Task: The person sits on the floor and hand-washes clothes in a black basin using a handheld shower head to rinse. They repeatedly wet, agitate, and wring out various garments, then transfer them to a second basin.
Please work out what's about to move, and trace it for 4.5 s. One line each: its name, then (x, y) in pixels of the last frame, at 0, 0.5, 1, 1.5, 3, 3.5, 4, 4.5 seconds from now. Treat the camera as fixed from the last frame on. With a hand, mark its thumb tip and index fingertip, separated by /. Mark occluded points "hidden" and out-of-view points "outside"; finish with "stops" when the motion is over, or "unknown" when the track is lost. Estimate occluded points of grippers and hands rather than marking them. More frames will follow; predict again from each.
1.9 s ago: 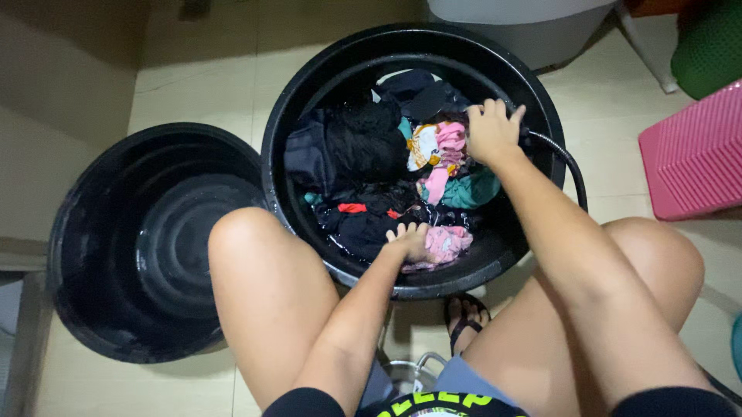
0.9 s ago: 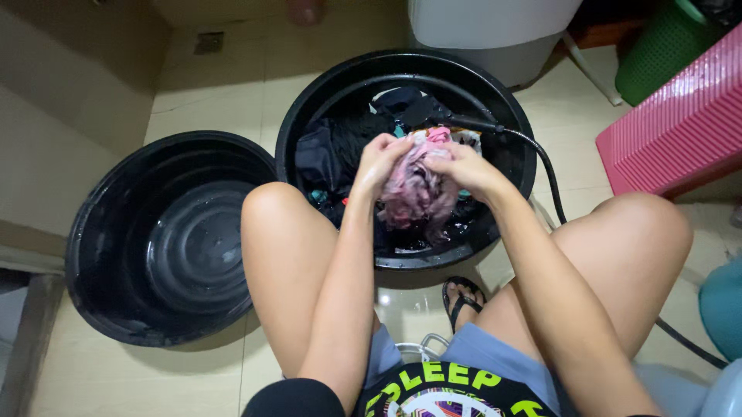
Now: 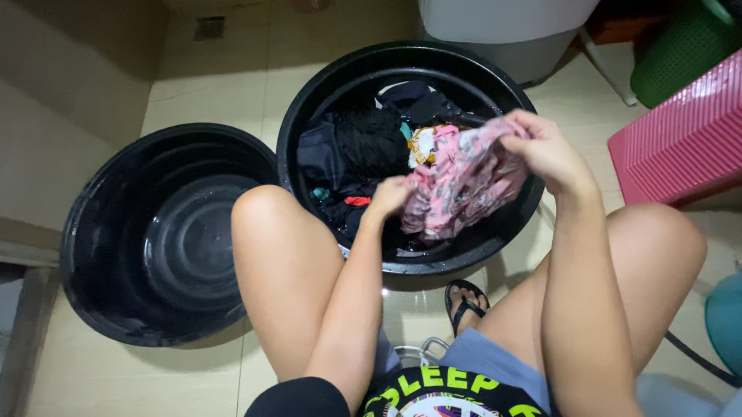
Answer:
light pink patterned garment: (464, 180) (442, 210) (447, 179) (446, 194) (452, 208) (452, 158) (448, 211) (448, 213)
left hand: (417, 190)/(415, 187) (431, 181)/(431, 164) (409, 177)/(403, 173) (380, 161)/(379, 138) (430, 241)/(443, 208) (410, 121)/(425, 101) (423, 222)/(451, 196) (423, 238)/(438, 212)
right hand: (499, 147)/(494, 135) (436, 173)/(425, 170) (474, 120)/(475, 124) (518, 162)/(506, 152) (438, 235)/(452, 208) (517, 119)/(493, 108) (468, 199)/(469, 195) (440, 225)/(456, 213)

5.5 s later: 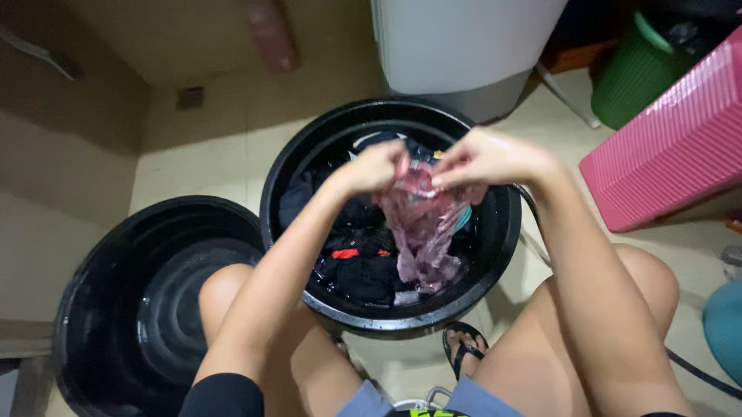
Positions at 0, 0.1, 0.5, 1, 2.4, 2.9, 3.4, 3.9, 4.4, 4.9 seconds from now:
light pink patterned garment: (424, 222) (423, 211) (421, 254) (426, 175) (432, 273) (439, 262) (431, 252) (361, 221) (355, 231) (359, 227)
black handheld shower head: (434, 160) (434, 160) (434, 160) (434, 160) (434, 160) (434, 160) (434, 160) (427, 169) (399, 99) (386, 127)
left hand: (400, 171)/(406, 167) (412, 147)/(414, 140) (402, 215)/(400, 195) (424, 229)/(424, 213) (416, 300)/(419, 283) (410, 303)/(408, 290) (430, 240)/(423, 245) (349, 190)/(349, 187) (325, 182)/(327, 175) (334, 184)/(334, 190)
right hand: (437, 185)/(436, 182) (434, 188)/(427, 155) (424, 229)/(428, 222) (484, 114)/(459, 113) (426, 279)/(439, 269) (427, 279)/(432, 254) (415, 207)/(419, 196) (445, 187)/(448, 174) (449, 168)/(448, 165) (438, 182)/(433, 175)

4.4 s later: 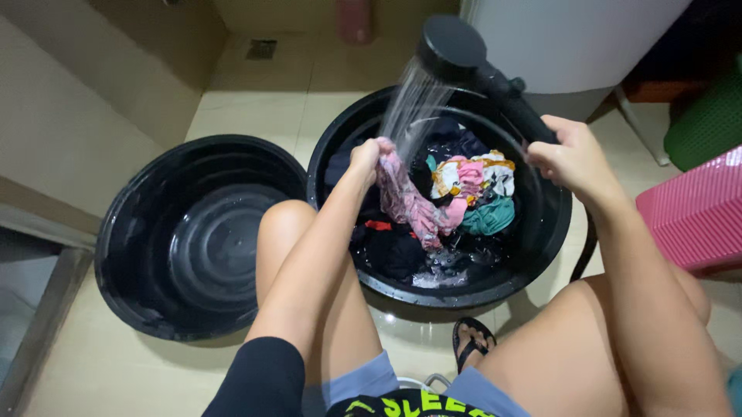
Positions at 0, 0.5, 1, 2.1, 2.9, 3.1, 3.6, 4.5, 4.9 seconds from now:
light pink patterned garment: (406, 199) (406, 198) (416, 182) (391, 166) (397, 162) (398, 158) (397, 145) (415, 151) (472, 144)
black handheld shower head: (487, 79) (464, 102) (460, 104) (485, 92) (465, 92) (467, 92) (472, 93) (517, 141) (517, 141)
left hand: (390, 144)/(393, 138) (394, 150)/(392, 156) (394, 135)/(402, 137) (386, 128)/(384, 127) (405, 142)/(403, 125) (403, 136)/(398, 118) (396, 120)/(392, 103) (427, 116)/(428, 117) (464, 120)/(476, 115)
right hand: (531, 153)/(530, 149) (516, 163)/(511, 156) (513, 163)/(508, 155) (536, 155)/(530, 140) (518, 157)/(514, 148) (519, 158)/(514, 148) (525, 159)/(522, 148) (490, 176)/(502, 137) (439, 157)/(457, 124)

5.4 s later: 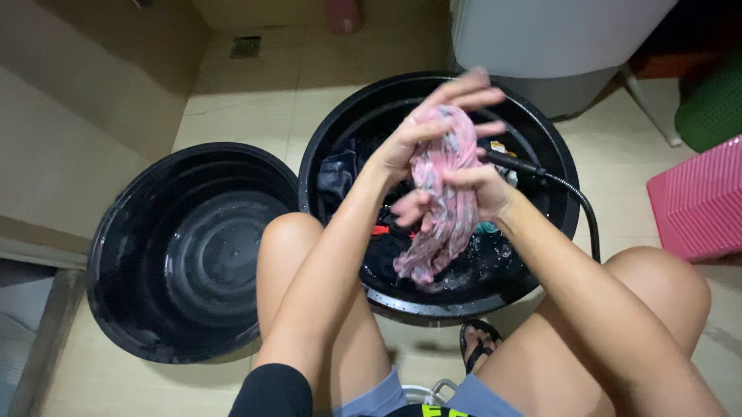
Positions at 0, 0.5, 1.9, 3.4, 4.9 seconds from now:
light pink patterned garment: (444, 191) (438, 197) (501, 128) (450, 143) (193, 190)
left hand: (443, 122)/(464, 94) (440, 114)/(440, 142) (473, 170)/(476, 170) (467, 151)/(456, 151) (189, 157)/(200, 134)
right hand: (449, 174)/(413, 185) (415, 198)/(420, 200) (479, 101)/(477, 125) (426, 212)/(424, 212) (267, 209)/(270, 174)

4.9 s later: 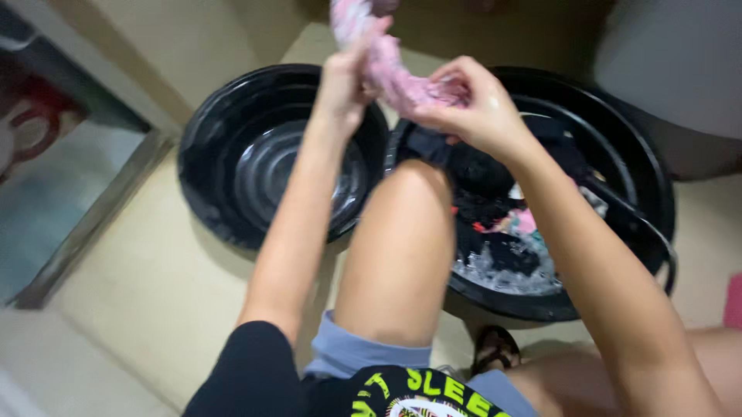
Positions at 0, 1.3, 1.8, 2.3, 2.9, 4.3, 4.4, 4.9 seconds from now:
light pink patterned garment: (388, 67) (300, 213) stops
teal garment: (536, 246) (536, 246) (564, 239) (526, 247) (673, 189) (670, 158) (695, 165) (647, 193)
dark pink floral garment: hidden hidden hidden hidden (561, 159) (471, 209) (470, 202) (470, 198)
black garment: (478, 214) (461, 240) (464, 238) (459, 232) (474, 229) (434, 184) stops
left hand: (373, 46)/(383, 32) (480, 210)/(473, 207) (488, 235)/(480, 226) (498, 232)/(494, 218) (554, 211)/(541, 177) (493, 220)/(455, 161) (488, 209)/(441, 164) (487, 200)/(429, 193)
right hand: (422, 118)/(435, 90) (493, 254)/(504, 251) (563, 248)/(592, 238) (538, 219)/(540, 224) (740, 191)/(725, 200) outside outside (696, 152)/(682, 152)

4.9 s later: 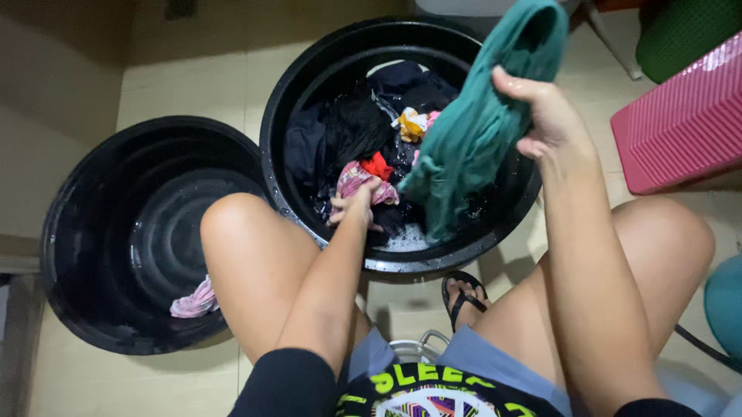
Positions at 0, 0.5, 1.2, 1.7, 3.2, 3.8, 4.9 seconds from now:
teal garment: (481, 127) (398, 228) (382, 220) (413, 214) (395, 215) (391, 220) (395, 197)
dark pink floral garment: (364, 185) (357, 163) (353, 160) (343, 161) stops
left hand: (377, 181)/(324, 203) (366, 160)/(335, 144) (360, 157)/(327, 139) (393, 244)/(380, 209) (388, 234)/(410, 207) (388, 222)/(403, 204) (392, 140)/(397, 133)
right hand: (494, 79)/(485, 80) (408, 239)/(406, 201) (385, 241)/(410, 203) (400, 196)/(408, 190) (399, 246)/(422, 200) (414, 219)/(416, 205) (403, 207)/(401, 196)

